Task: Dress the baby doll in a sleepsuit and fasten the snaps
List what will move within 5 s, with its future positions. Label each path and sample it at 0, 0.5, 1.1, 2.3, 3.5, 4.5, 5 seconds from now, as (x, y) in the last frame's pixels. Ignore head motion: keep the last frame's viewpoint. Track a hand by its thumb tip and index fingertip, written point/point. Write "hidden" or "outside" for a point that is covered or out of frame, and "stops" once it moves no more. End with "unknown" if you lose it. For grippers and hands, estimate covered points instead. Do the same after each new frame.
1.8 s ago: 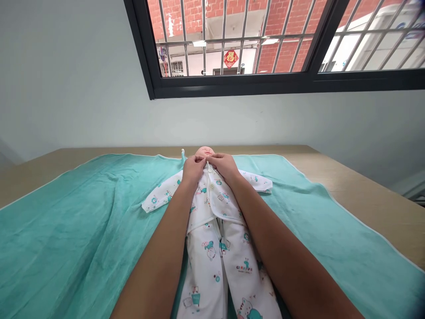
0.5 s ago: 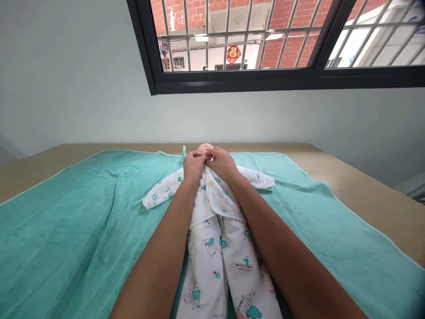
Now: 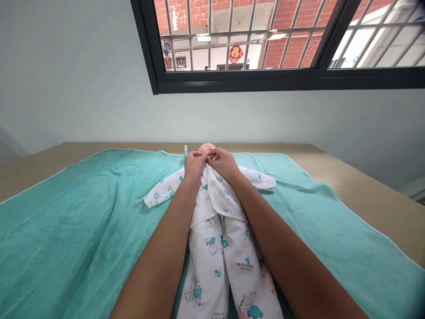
left hand: (209, 158)/(203, 155) (210, 160)/(200, 159) (209, 162)/(200, 160) (211, 161)/(209, 164) (209, 164)/(207, 157) (210, 160)/(211, 158) (207, 159)/(206, 156)

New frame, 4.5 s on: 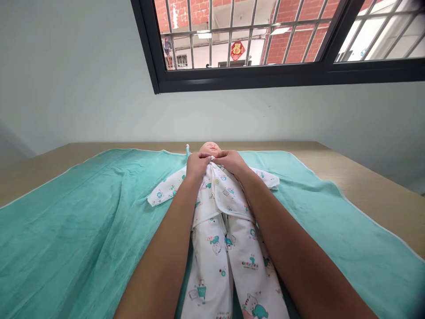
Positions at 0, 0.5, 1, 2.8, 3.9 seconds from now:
left hand: (212, 158)/(213, 157) (209, 158)/(208, 155) (207, 162)/(206, 156) (186, 221)/(185, 212) (166, 207)/(166, 196)
right hand: (211, 162)/(213, 162) (212, 159)/(213, 160) (217, 160)/(213, 158) (264, 239)/(265, 248) (261, 184)/(262, 176)

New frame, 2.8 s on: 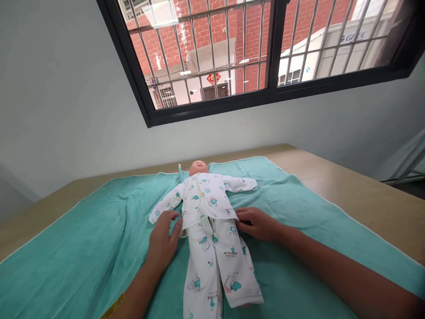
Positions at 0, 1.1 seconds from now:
left hand: (180, 220)/(180, 215) (166, 216)/(166, 208)
right hand: (237, 223)/(240, 230) (240, 185)/(241, 179)

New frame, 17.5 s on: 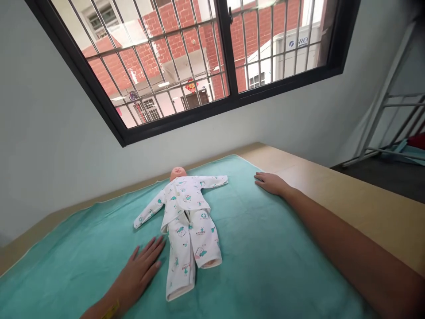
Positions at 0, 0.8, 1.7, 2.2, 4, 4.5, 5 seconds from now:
left hand: (162, 264)/(168, 243) (170, 272)/(176, 247) (168, 271)/(175, 248) (154, 274)/(161, 264) unknown
right hand: (257, 180)/(256, 176) (212, 237)/(203, 216) (283, 215)/(272, 197) (287, 220)/(279, 202) unknown

